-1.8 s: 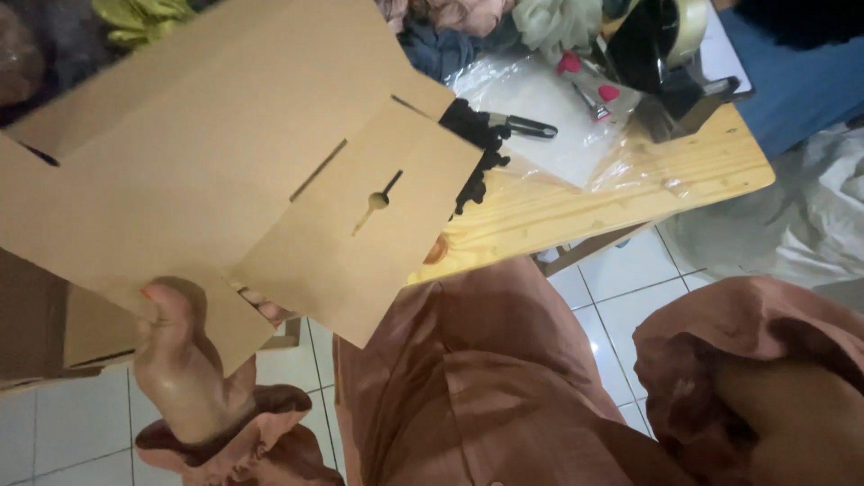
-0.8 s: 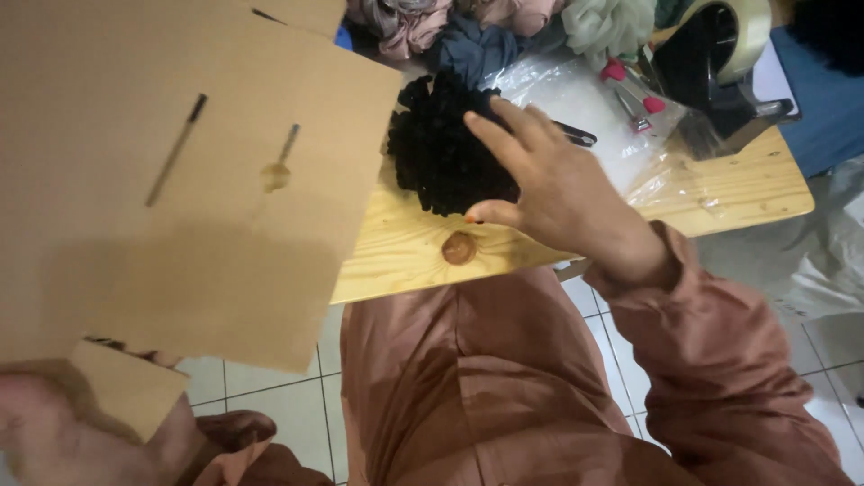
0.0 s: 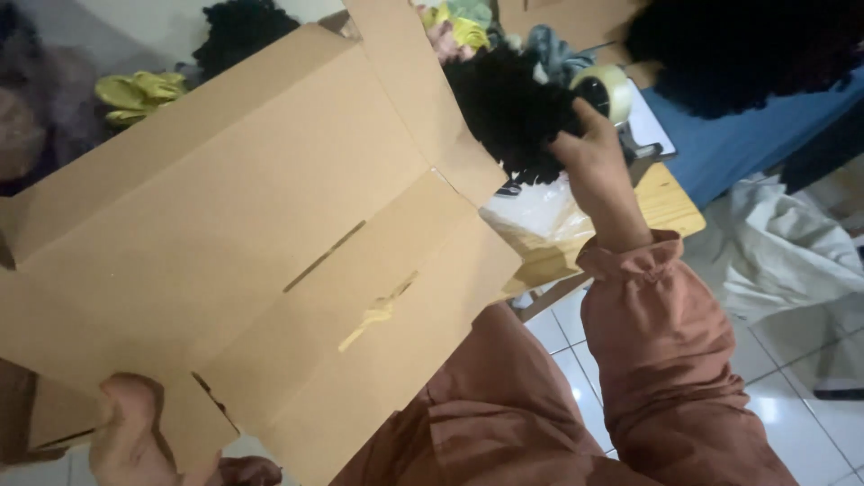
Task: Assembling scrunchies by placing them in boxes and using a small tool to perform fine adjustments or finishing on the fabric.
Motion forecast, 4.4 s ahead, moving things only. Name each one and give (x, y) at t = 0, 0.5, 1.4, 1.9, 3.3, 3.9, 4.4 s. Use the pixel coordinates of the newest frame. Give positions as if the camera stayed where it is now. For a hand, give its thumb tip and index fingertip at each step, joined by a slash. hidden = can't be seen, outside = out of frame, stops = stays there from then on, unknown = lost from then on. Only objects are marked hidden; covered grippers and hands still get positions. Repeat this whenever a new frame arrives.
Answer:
cardboard mailer box: (263, 223) (375, 233) (383, 269) (373, 270) stops
black ruffled scrunchie: (513, 111) (583, 87) (366, 250) (371, 286) (379, 262) (388, 253) (391, 252)
left hand: (126, 379)/(207, 385) (266, 289)/(291, 293) (281, 329)/(279, 318) (312, 344)/(266, 298) (408, 267)/(391, 216) (392, 269)/(394, 226) (390, 270)/(393, 228)
right hand: (535, 146)/(528, 109) (614, 117)/(630, 87) (468, 243)/(433, 197) (440, 284)/(399, 242) (411, 266)/(385, 225) (464, 305)/(447, 266) (492, 325)/(482, 274)

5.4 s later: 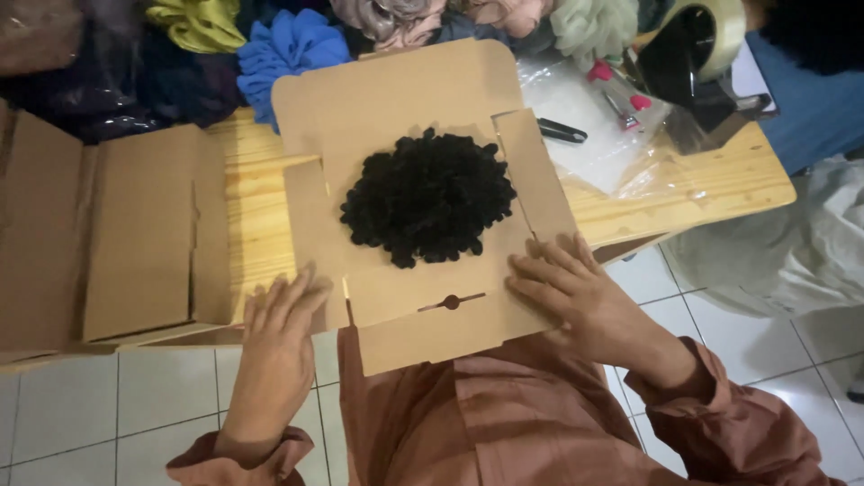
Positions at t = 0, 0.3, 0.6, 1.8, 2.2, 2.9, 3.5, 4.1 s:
cardboard mailer box: (425, 209) (421, 197) (418, 176) (408, 168) (409, 161) (406, 164) (412, 146) (415, 144)
black ruffled scrunchie: (428, 197) (428, 197) (428, 197) (428, 197) (428, 197) (428, 197) (428, 197) (413, 165)
left hand: (298, 331)/(330, 284) (337, 347)/(317, 284) (342, 324)/(334, 268) (306, 235)/(310, 243) (329, 255)/(349, 240) (361, 320)/(367, 239) (349, 253)/(356, 257) (348, 228)/(354, 197)
right hand: (545, 323)/(509, 277) (541, 256)/(530, 226) (533, 184)/(530, 192) (547, 238)/(523, 195) (530, 198)/(524, 214) (503, 200)/(464, 194) (502, 195)/(478, 186) (484, 150)/(454, 140)

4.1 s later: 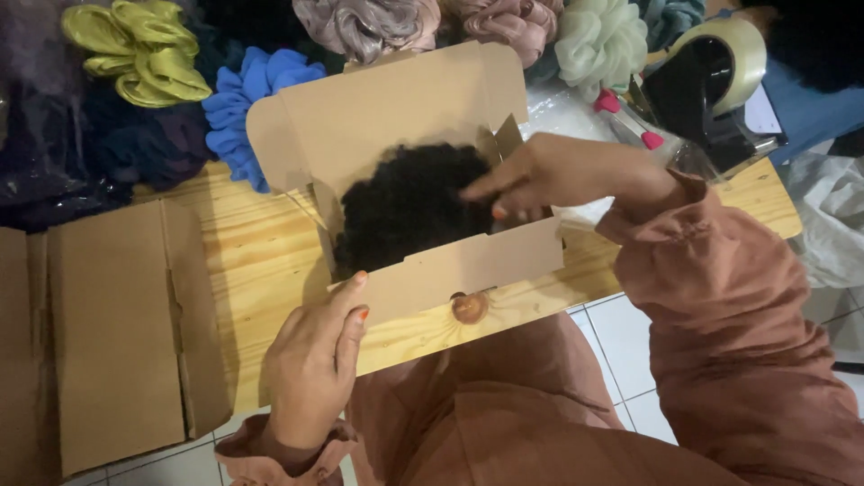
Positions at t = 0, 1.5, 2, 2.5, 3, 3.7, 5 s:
cardboard mailer box: (425, 216) (423, 215) (419, 214) (420, 210) (425, 207) (424, 210) (406, 226)
black ruffled scrunchie: (412, 209) (402, 223) (411, 245) (430, 239) (432, 231) (445, 238) (415, 259)
left hand: (358, 316)/(361, 279) (400, 316)/(375, 305) (406, 312)/(378, 253) (460, 301)/(422, 214) (413, 259)/(423, 187) (418, 261)/(447, 223) (385, 257)/(363, 237)
right hand: (498, 212)/(462, 197) (427, 253)/(394, 177) (435, 271)/(449, 236) (448, 285)/(428, 221) (456, 283)/(432, 224) (474, 211)/(463, 176) (449, 275)/(423, 220)

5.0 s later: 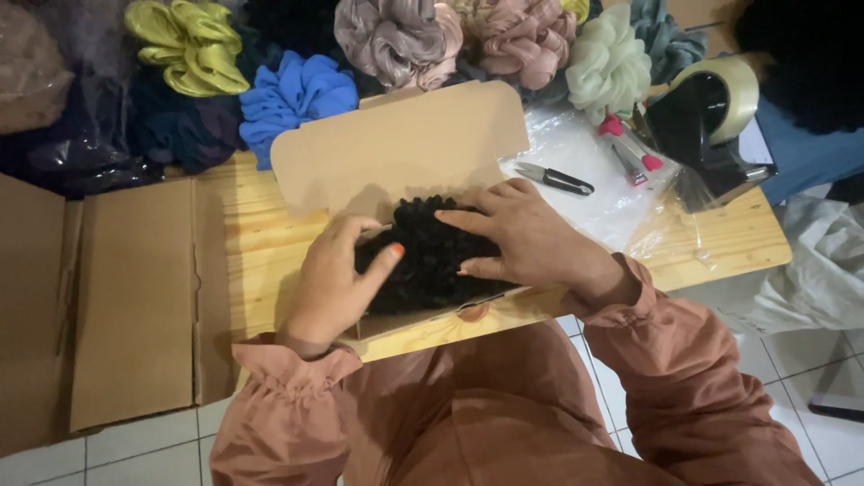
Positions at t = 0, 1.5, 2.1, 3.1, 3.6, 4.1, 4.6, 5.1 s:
cardboard mailer box: (421, 223) (443, 230) (437, 232) (433, 225) (433, 248) (428, 242) (376, 259) (398, 250)
black ruffled scrunchie: (425, 259) (471, 252) (487, 254) (486, 253) (480, 258) (356, 294) stops
left hand: (400, 250)/(379, 231) (438, 255)/(446, 209) (464, 251)/(509, 195) (464, 249)/(496, 196) (460, 253)/(485, 203) (398, 364)/(401, 348) (319, 324)/(316, 278) (324, 305)/(319, 276)
right hand: (459, 271)/(438, 218) (524, 128)/(512, 95) (529, 147)/(520, 97) (537, 136)/(513, 87) (547, 204)/(540, 149) (519, 267)/(523, 192) (403, 237)/(412, 171) (289, 246)/(249, 252)

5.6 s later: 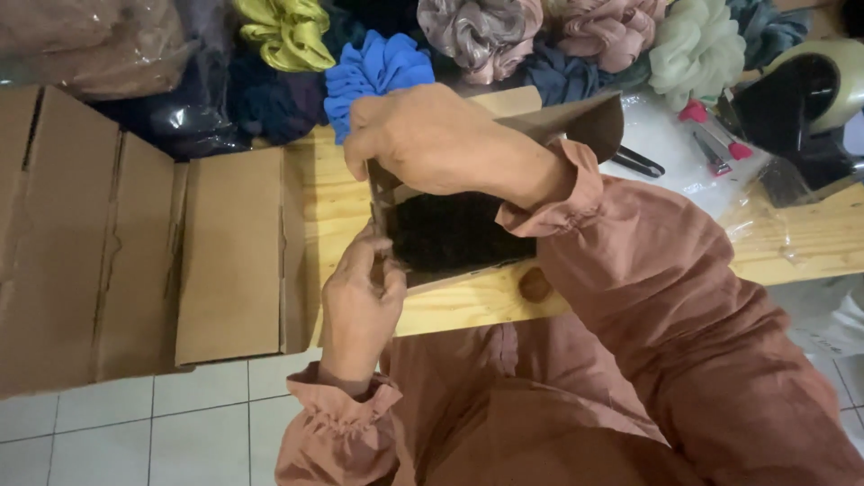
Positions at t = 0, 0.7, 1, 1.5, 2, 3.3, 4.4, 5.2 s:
cardboard mailer box: (486, 203) (503, 210) (504, 206) (504, 214) (508, 208) stops
left hand: (387, 267)/(386, 246) (392, 252)/(373, 225) (376, 240)/(385, 202) (427, 241)/(405, 190) (462, 254)/(411, 190) (460, 252)/(405, 185) (458, 250)/(421, 187) (462, 254)/(429, 189)
right hand: (388, 176)/(367, 176) (396, 202)/(405, 208) (412, 277)/(379, 233) (525, 224)/(517, 159) (532, 266)/(506, 216) (526, 242)/(504, 214) (524, 249)/(505, 225) (539, 269)/(534, 223)

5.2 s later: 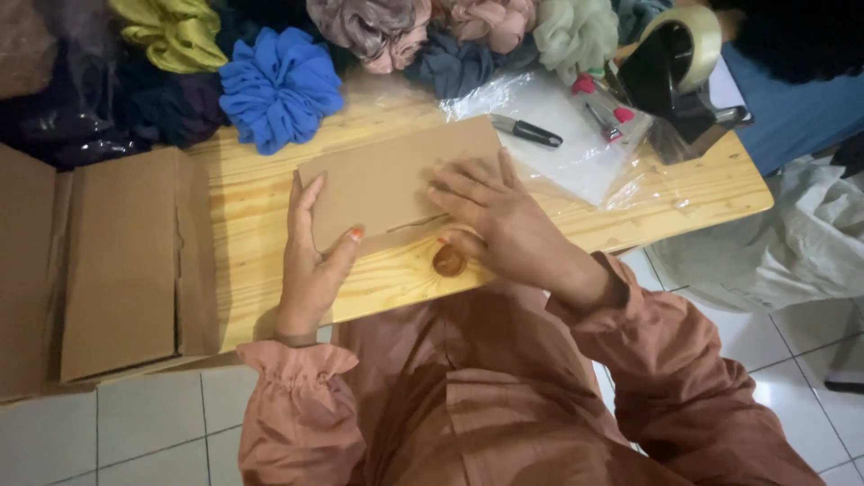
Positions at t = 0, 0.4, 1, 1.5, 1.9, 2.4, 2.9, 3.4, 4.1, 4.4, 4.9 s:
cardboard mailer box: (402, 185) (412, 183) (413, 190) (336, 204) (92, 236) (63, 238) (91, 257) (62, 236) (105, 228) stops
black-handled thread snips: (528, 131) (528, 131) (528, 131) (519, 125) (509, 129) (409, 20) outside (348, 31) (436, 95) (454, 77) (478, 53)
black ruffled scrunchie: hidden hidden hidden outside outside outside outside (308, 45) (377, 145) (393, 133) (401, 111)
left hand: (365, 237)/(324, 175) (360, 232)/(313, 173) (369, 247)/(319, 158) (321, 309)/(217, 242) (181, 312)/(38, 345) (163, 314)/(11, 339) (196, 350)/(61, 372) (164, 322)/(67, 338) (313, 252)/(261, 233) (398, 141)/(344, 91) (386, 91)/(373, 96)
right hand: (440, 243)/(428, 198) outside/(397, 331) (589, 169)/(565, 157) (526, 138)/(529, 123) (520, 136)/(517, 132) (403, 40)/(406, 41) outside (469, 17)/(475, 10) (419, 105)/(420, 104) (433, 94)/(426, 86) (437, 68)/(431, 61)

